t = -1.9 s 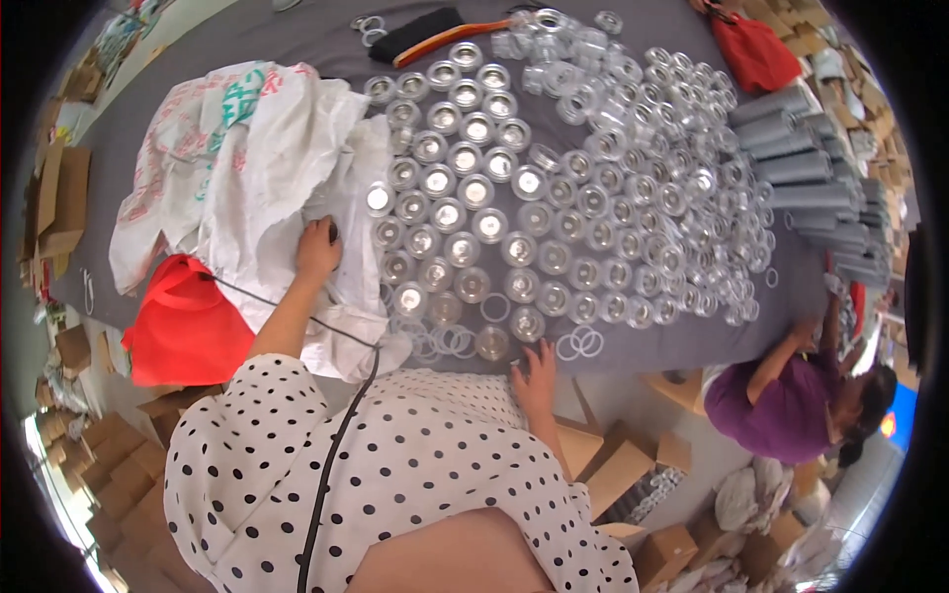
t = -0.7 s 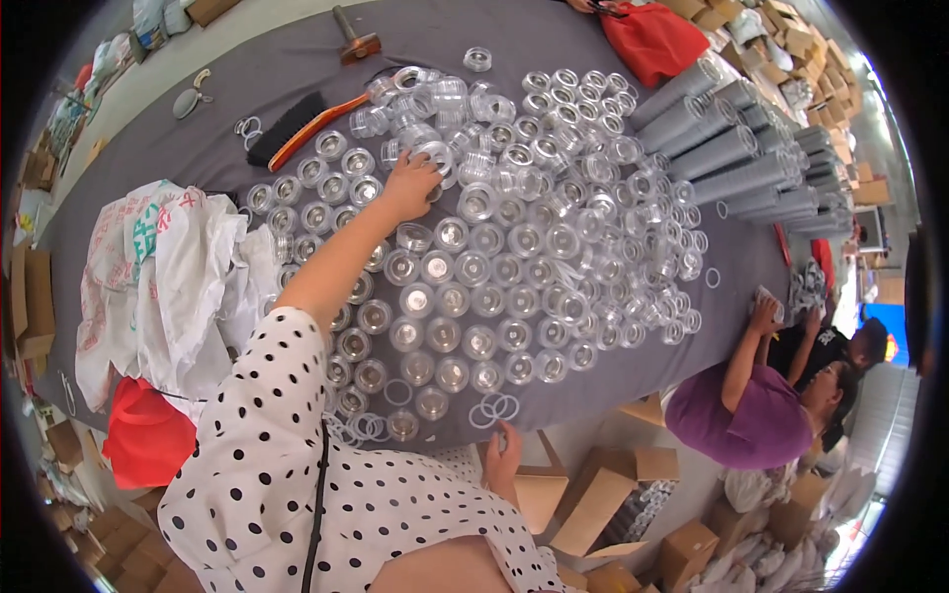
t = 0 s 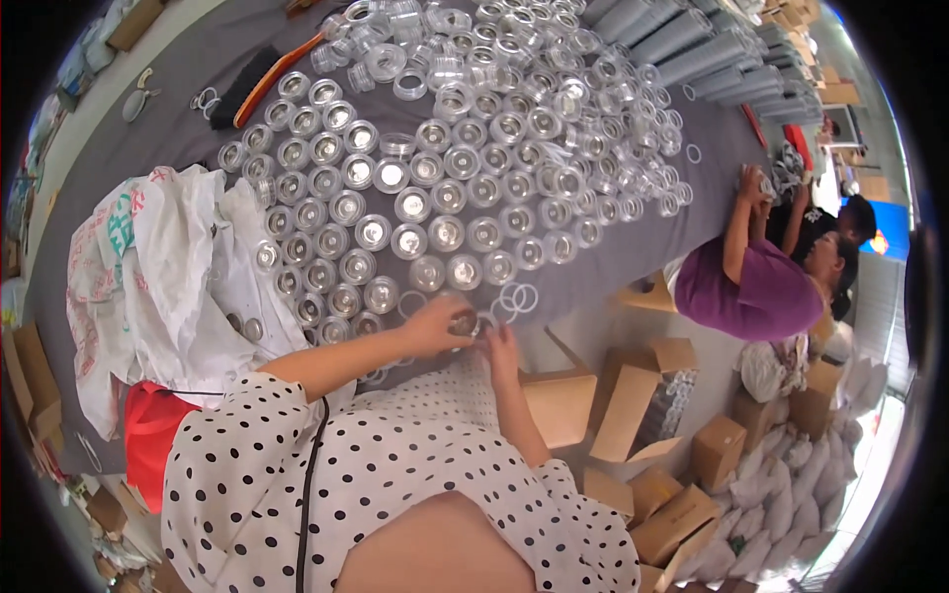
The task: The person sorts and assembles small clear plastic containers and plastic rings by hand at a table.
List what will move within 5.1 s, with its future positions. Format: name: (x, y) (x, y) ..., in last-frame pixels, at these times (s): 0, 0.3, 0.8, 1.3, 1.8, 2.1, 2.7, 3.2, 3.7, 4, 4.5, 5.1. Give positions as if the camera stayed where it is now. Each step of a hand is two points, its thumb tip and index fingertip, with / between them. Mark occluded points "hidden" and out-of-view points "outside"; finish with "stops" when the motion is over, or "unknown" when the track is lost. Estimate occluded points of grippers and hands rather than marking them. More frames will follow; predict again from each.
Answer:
round metal disc: (463, 322) (486, 333) (477, 321) (476, 317) (451, 294) stops
clear plastic ring lid: (463, 322) (482, 329) (476, 321) (476, 317) (451, 294) stops
clear plastic ring lid: hidden hidden hidden (361, 77) (361, 77) (361, 77) (364, 90) (486, 329) (479, 332) (471, 307) stops
round metal disc: hidden hidden hidden hidden hidden hidden hidden (233, 322) (233, 322) (233, 322) (253, 332) (290, 283)
left hand: (467, 343)/(472, 311) (475, 348)/(490, 320) (453, 349)/(474, 327) (468, 341)/(477, 320) (450, 316)/(451, 304) (401, 146)/(394, 124) (369, 104)/(358, 86) (473, 348)/(495, 341) (438, 311)/(461, 294) (421, 302)/(433, 272) (259, 340)/(244, 322) (301, 297)/(279, 281)
right hand: (491, 334)/(497, 324) (493, 338)/(503, 325) (496, 334)/(491, 323) (496, 323)/(488, 317) (485, 303)/(475, 297) (497, 301)/(481, 308) (491, 298)/(469, 313) (506, 315)/(492, 314) (474, 346)/(494, 313) (462, 327)/(480, 289) (466, 317)/(483, 279) (474, 328)/(491, 293)

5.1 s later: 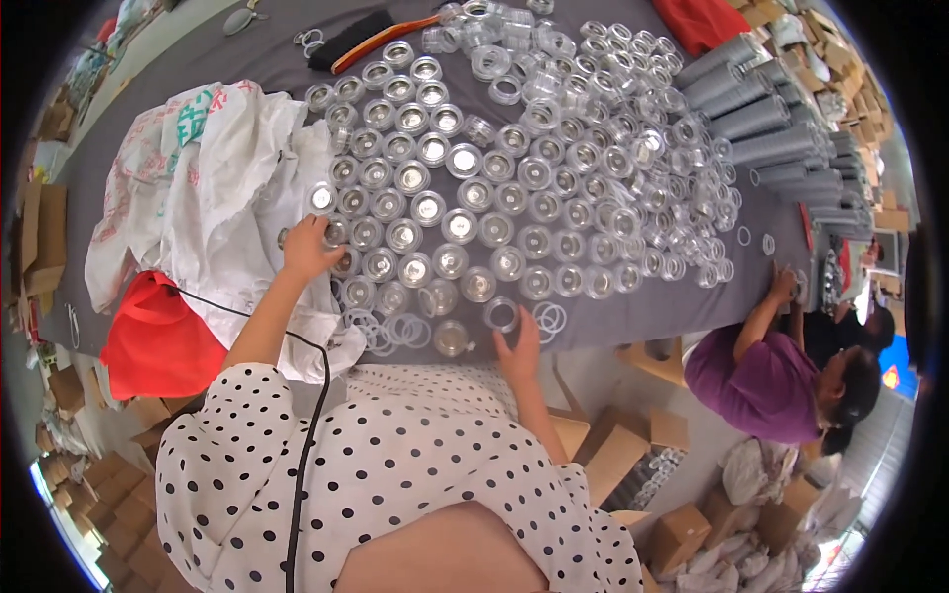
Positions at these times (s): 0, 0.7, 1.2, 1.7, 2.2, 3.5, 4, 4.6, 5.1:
clear plastic ring lid: (501, 314) (505, 317) (502, 315) (501, 314) (501, 313) (440, 299) stops
round metal disc: (335, 233) (505, 313) (502, 315) (500, 314) (501, 313) (440, 299) stops
clear plastic ring lid: hidden hidden hidden hidden hidden (528, 113) (501, 301) (472, 304) (474, 304)
round metal disc: (299, 244) (299, 244) (299, 244) (299, 244) (299, 244) (299, 244) (299, 244) (278, 250) (289, 229)
left hand: (341, 250)/(326, 227) (493, 327)/(499, 309) (469, 339)/(491, 322) (479, 339)/(496, 317) (481, 337)/(493, 323) (524, 136)/(534, 118) (490, 297)/(492, 298) (287, 246)/(277, 229) (294, 224)/(285, 210)
right hand: (495, 335)/(522, 307) (501, 337)/(507, 322) (522, 342)/(521, 332) (511, 334)/(513, 325) (508, 336)/(510, 327) (505, 333)/(498, 328) (487, 314)/(526, 287) (469, 318)/(494, 283) (468, 327)/(488, 292)

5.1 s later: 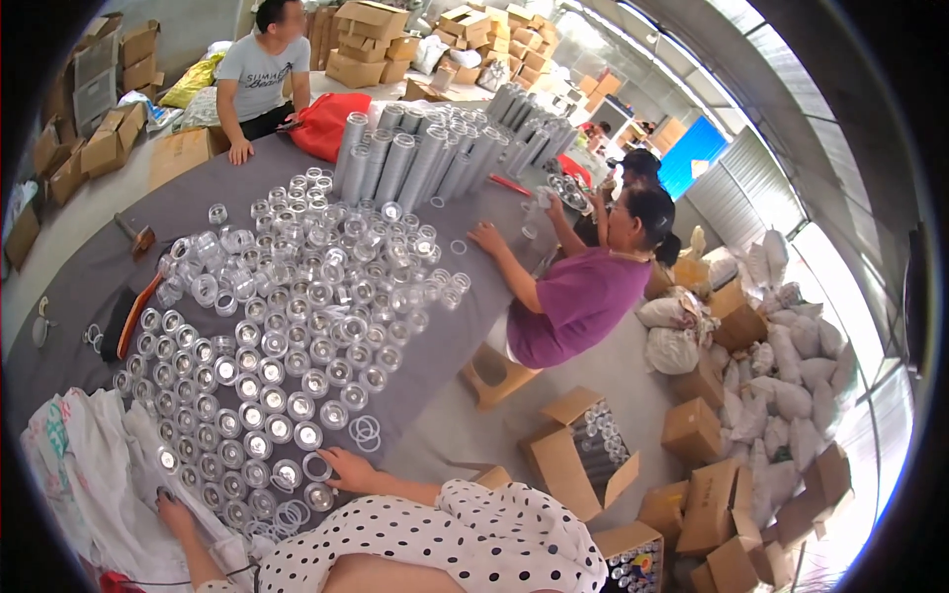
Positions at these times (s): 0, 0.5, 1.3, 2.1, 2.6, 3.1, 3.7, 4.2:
clear plastic ring lid: (317, 466) (310, 466) (307, 468) (305, 467) (311, 470) (298, 444) hidden hidden
round metal disc: (165, 495) (201, 473) (310, 468) (309, 465) (311, 466) (290, 441) hidden hidden
left hand: (170, 500)/(157, 493) (205, 471)/(202, 467) (304, 497)/(305, 478) (314, 495)/(309, 469) (319, 496)/(317, 474) (302, 475)/(293, 445) (303, 488)/(304, 454) (209, 313)/(186, 304)
right hand: (329, 484)/(318, 451) (319, 484)/(308, 451) (318, 484)/(308, 454) (322, 478)/(309, 456) (328, 483)/(314, 456) (308, 459)/(302, 429) (321, 473)/(316, 446) (336, 451)/(345, 464)

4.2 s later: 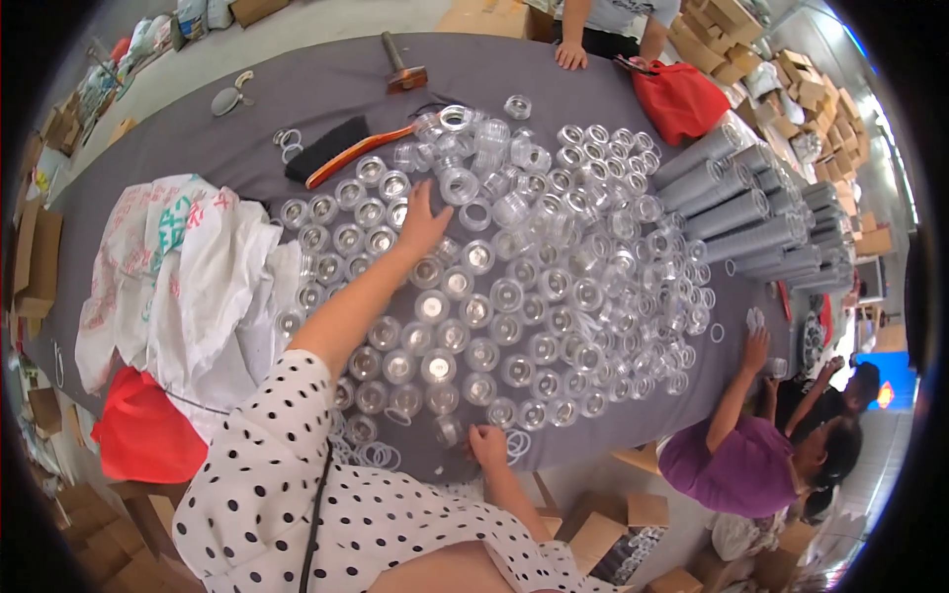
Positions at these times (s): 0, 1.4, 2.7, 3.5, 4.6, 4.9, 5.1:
clear plastic ring lid: (449, 430) (438, 457) stops
clear plastic ring lid: (458, 185) (395, 425) (403, 428) (470, 424) hidden hidden (448, 404)
left hand: (453, 215)/(430, 185) (392, 428)/(396, 410) (403, 445)/(399, 433) (407, 456)/(410, 442) (251, 285)/(246, 274) (324, 203)/(319, 189) (268, 289)/(266, 273)
right hand: (469, 427)/(465, 440) (431, 466)/(445, 437) (431, 467)/(447, 440) (467, 443)/(486, 421) (426, 434)/(428, 409) (445, 414)/(454, 389) (435, 415)/(441, 386)

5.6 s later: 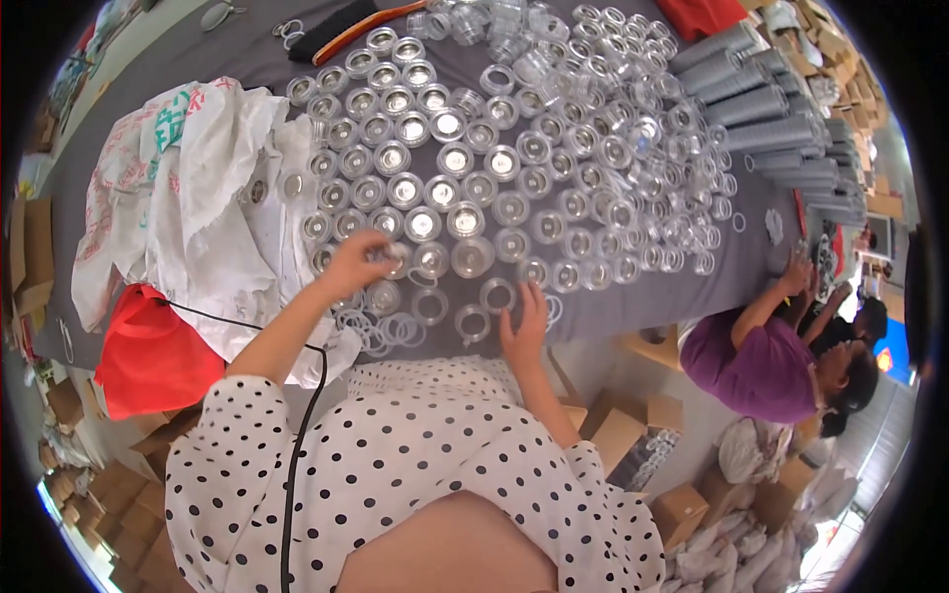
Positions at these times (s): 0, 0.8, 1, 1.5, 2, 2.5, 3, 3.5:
round metal disc: (394, 258) (468, 324) stops
round metal disc: (258, 191) (258, 191) (258, 191) (258, 191) (252, 191) (494, 283) (486, 285) (485, 288)
left hand: (395, 266)/(389, 244) (442, 344)/(465, 324) (449, 345)/(467, 325) (449, 325)/(455, 312) (267, 189)/(258, 188) (476, 309)/(485, 298) (464, 319)/(486, 287) (454, 288)/(456, 277)
right hand: (505, 311)/(523, 285) (481, 337)/(494, 320) (474, 331)/(489, 321) (476, 324)/(495, 319) (474, 316)/(491, 313) (493, 320)/(492, 321) (495, 310)/(493, 309) (506, 305)/(503, 306)

